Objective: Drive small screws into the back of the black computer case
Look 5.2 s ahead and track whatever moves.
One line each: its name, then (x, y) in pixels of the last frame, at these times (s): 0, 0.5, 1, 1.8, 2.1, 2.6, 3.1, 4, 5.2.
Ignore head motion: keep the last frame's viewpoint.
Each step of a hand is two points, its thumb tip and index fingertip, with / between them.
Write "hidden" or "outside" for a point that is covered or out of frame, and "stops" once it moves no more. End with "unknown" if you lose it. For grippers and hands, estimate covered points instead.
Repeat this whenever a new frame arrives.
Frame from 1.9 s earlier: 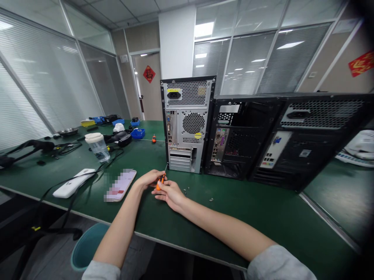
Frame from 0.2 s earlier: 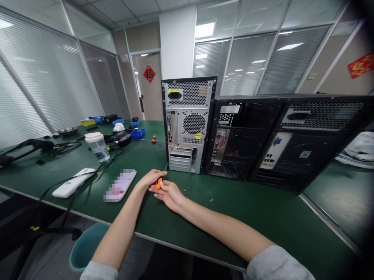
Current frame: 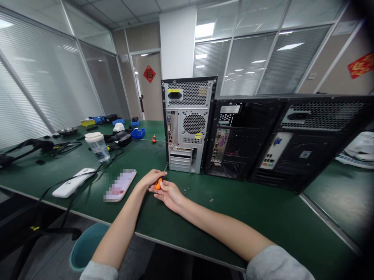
orange and black screwdriver: (160, 181) (160, 181) (159, 182) (159, 182) (159, 182) (173, 171) (201, 180) (214, 188) (211, 189)
left hand: (170, 172)/(161, 178) (169, 172)/(161, 178) (168, 173)/(160, 178) (167, 174)/(161, 179) (167, 166)/(162, 177) (176, 175)/(175, 176) (186, 190)/(186, 186) (183, 178)/(182, 177) (183, 177)/(183, 176)
right hand: (159, 182)/(157, 183) (158, 182)/(156, 183) (160, 184)/(156, 183) (159, 184)/(156, 183) (158, 183)/(156, 183) (178, 173)/(177, 175) (206, 182)/(207, 185) (220, 194)/(219, 190) (219, 197)/(216, 191)

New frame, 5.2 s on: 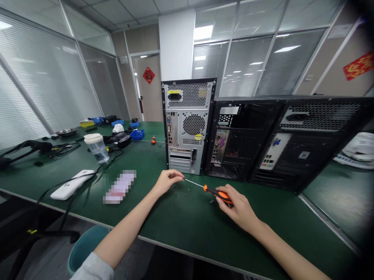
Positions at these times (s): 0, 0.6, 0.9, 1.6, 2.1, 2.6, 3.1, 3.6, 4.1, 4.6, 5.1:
orange and black screwdriver: (212, 191) (209, 195) (211, 191) (223, 153) (222, 145) (219, 137) (218, 133) (217, 130) (218, 125) (217, 116) (217, 112)
small metal screw: (184, 179) (186, 180) (188, 175) (216, 124) (221, 116) (216, 108) (214, 106) (214, 103) (214, 100) hidden hidden
left hand: (183, 178)/(183, 178) (185, 180)/(184, 178) (182, 176)/(183, 170) (186, 130)/(188, 125) (214, 115)/(204, 88) (217, 112)/(204, 84) (218, 110)/(207, 81) unknown
right hand: (219, 198)/(216, 192) (213, 200)/(213, 196) (215, 198)/(212, 192) (221, 158)/(218, 160) (221, 149)/(216, 152) (218, 138)/(213, 142) (217, 132)/(211, 136) (218, 128)/(210, 133) (220, 123)/(211, 129) (219, 110)/(211, 115) (218, 112)/(213, 103)

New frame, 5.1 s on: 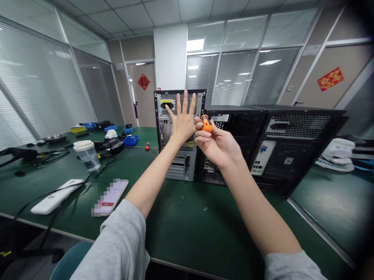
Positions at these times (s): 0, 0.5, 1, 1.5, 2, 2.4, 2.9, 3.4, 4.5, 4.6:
left hand: (200, 115)/(196, 94) (201, 118)/(197, 110) (209, 121)/(205, 116) (206, 124)/(207, 117) (199, 125)/(196, 109) (203, 129)/(197, 110) (201, 128)/(197, 110) unknown
right hand: (207, 123)/(202, 116) (206, 125)/(202, 113) (205, 124)/(204, 117) (215, 113)/(208, 123) (207, 117)/(203, 123) (212, 118)/(210, 123) (210, 121)/(208, 123) (213, 121)/(208, 118) (215, 124)/(213, 116) (215, 121)/(213, 117)

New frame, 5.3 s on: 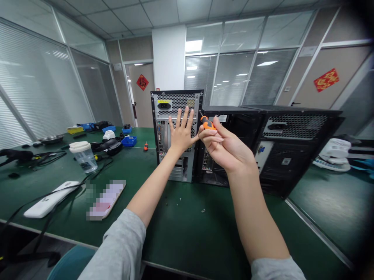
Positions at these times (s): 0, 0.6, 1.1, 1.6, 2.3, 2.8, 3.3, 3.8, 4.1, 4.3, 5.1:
right hand: (213, 119)/(213, 119) (212, 123)/(211, 118) (213, 123)/(210, 116) (213, 126)/(208, 117) (210, 125)/(205, 115) (211, 128)/(204, 118) (208, 123)/(206, 121) (206, 123)/(205, 123) (209, 123)/(207, 122) (211, 122)/(208, 122) (215, 125)/(209, 122)

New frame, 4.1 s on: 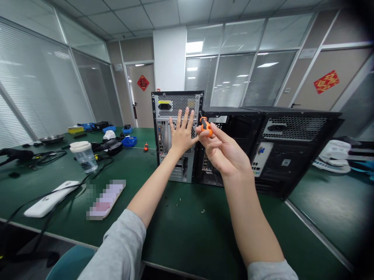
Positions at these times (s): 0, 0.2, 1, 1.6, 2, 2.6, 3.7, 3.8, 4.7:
right hand: (209, 124)/(207, 123) (211, 123)/(208, 123) (215, 127)/(209, 123) (215, 130)/(208, 113) (215, 131)/(208, 115) (220, 125)/(208, 117) (219, 126)/(209, 118) (218, 126)/(210, 118) (214, 131)/(206, 117)

